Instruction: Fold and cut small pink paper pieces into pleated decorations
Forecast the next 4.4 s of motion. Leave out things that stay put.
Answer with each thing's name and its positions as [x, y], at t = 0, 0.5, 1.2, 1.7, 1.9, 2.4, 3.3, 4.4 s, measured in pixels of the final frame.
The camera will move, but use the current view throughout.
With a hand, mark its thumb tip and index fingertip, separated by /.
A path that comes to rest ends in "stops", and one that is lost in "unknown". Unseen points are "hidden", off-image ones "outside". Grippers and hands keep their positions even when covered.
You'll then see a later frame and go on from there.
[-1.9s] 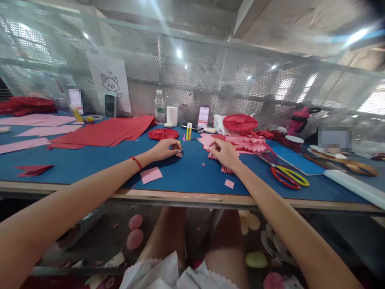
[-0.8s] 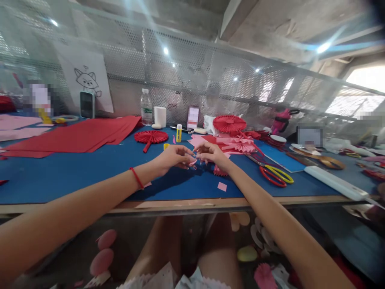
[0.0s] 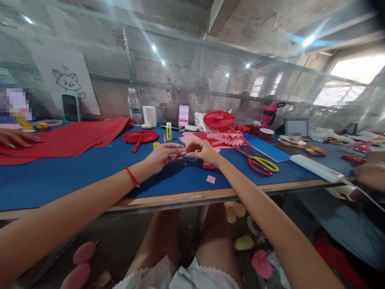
small folded pink paper piece: [183, 153] [185, 154] [187, 149] [180, 159] [177, 162] [177, 164] [176, 165] [180, 159]
large red paper sheet: [63, 138] [63, 138] [63, 138] [63, 138] [63, 138] [63, 138] outside hidden
left hand: [182, 145]/[183, 146] [186, 148]/[187, 143] [186, 149]/[188, 143] [169, 149]/[173, 140] [98, 116]/[92, 95] [117, 136]/[120, 125] [44, 131]/[45, 118] unknown
right hand: [184, 156]/[186, 152] [183, 152]/[188, 154] [184, 151]/[184, 147] [177, 161]/[179, 162] [176, 158]/[183, 165] [176, 158]/[184, 167] [174, 159]/[184, 168] [178, 154]/[187, 163]

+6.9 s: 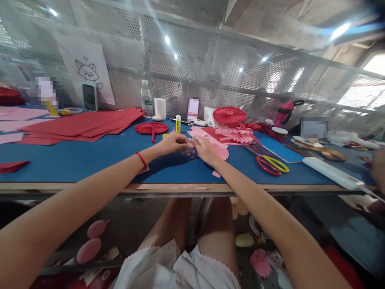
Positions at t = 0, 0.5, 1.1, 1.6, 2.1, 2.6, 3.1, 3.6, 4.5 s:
small folded pink paper piece: [190, 144] [189, 145] [188, 147] [180, 141] stops
small pink paper square: [217, 173] [217, 173] [217, 173] [217, 173] [216, 166] [184, 137] [183, 136] [185, 136] [186, 135]
left hand: [193, 146]/[190, 148] [193, 145]/[189, 149] [189, 145]/[185, 148] [178, 131]/[173, 130] [183, 135]/[180, 138] [184, 129]/[184, 139] [183, 136]/[183, 140] [182, 135]/[184, 137] [184, 134]/[185, 135]
right hand: [190, 137]/[194, 146] [191, 139]/[194, 146] [189, 142]/[191, 143] [226, 177]/[217, 171] [217, 171]/[219, 169] [185, 134]/[184, 138] [184, 136]/[183, 141] [186, 132]/[186, 130] [182, 129]/[183, 136]

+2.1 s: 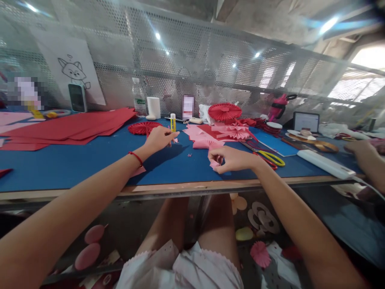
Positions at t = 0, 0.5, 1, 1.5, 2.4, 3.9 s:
small pink paper square: [214, 164] [180, 136] [179, 135] [181, 135] stops
right hand: [215, 169]/[217, 167] [181, 133]/[180, 137] [180, 135]/[179, 140] [182, 131]/[181, 129] [178, 128]/[179, 135] [175, 133]/[177, 135]

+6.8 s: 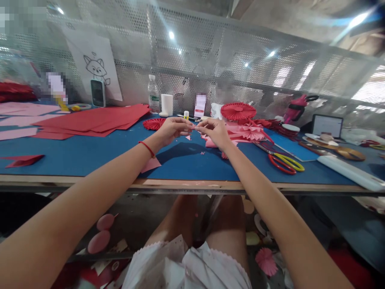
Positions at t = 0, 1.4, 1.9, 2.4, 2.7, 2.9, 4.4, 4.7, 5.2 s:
small pink paper square: [194, 127] [198, 128] [198, 125] [195, 133] [196, 135] hidden [200, 137] [200, 137] [199, 132]
left hand: [193, 123]/[191, 125] [200, 132]/[192, 126] [199, 130]/[193, 124] [199, 131]/[200, 129] [199, 133]/[200, 130] [198, 135]/[200, 131] [201, 141]/[198, 132] [200, 137]/[196, 130] [201, 132]/[199, 136]
right hand: [193, 127]/[197, 129] [196, 128]/[199, 130] [198, 123]/[202, 126] [194, 128]/[194, 135] [194, 128]/[199, 139] [192, 130]/[199, 141] [199, 134]/[198, 128] [201, 133]/[200, 126] [200, 134]/[199, 124]

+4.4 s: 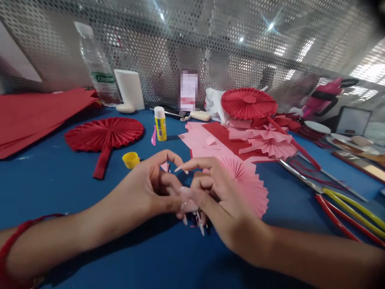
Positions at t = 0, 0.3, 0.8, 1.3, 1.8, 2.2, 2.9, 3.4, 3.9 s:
small pink paper square: [188, 201] [189, 197] [185, 195] [176, 211] [184, 208] [183, 217] [185, 224] [183, 212] [185, 203]
left hand: [191, 213]/[182, 176] [187, 196]/[179, 166] [190, 198]/[184, 210] [184, 202]/[166, 217] [188, 204]/[169, 224] [184, 211]/[169, 226] [188, 211]/[173, 231] [191, 205]/[177, 222] [186, 200]/[179, 214]
right hand: [185, 189]/[181, 171] [189, 188]/[187, 166] [188, 196]/[183, 164] [181, 219]/[171, 164] [186, 219]/[181, 157] [200, 230]/[191, 182] [191, 233]/[193, 227] [190, 218]/[190, 217] [187, 207]/[192, 207]

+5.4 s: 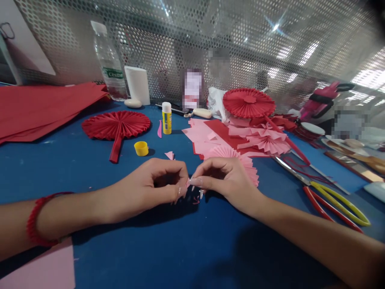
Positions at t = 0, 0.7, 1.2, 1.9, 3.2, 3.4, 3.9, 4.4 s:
small pink paper square: [188, 184] [187, 188] [185, 197] [190, 201] [189, 210] [189, 201] [189, 201] [192, 203]
left hand: [188, 190]/[178, 197] [192, 196]/[175, 201] [190, 202]/[171, 206] [187, 203]/[187, 206] [194, 217]/[180, 219] [196, 215]/[181, 217] [201, 211]/[189, 215] [203, 216]/[191, 219]
right hand: [188, 188]/[193, 182] [187, 189]/[192, 185] [184, 199]/[190, 200] [187, 197]/[200, 211] [185, 203]/[199, 212] [186, 192]/[196, 203] [188, 192]/[200, 202] [189, 187]/[198, 200]

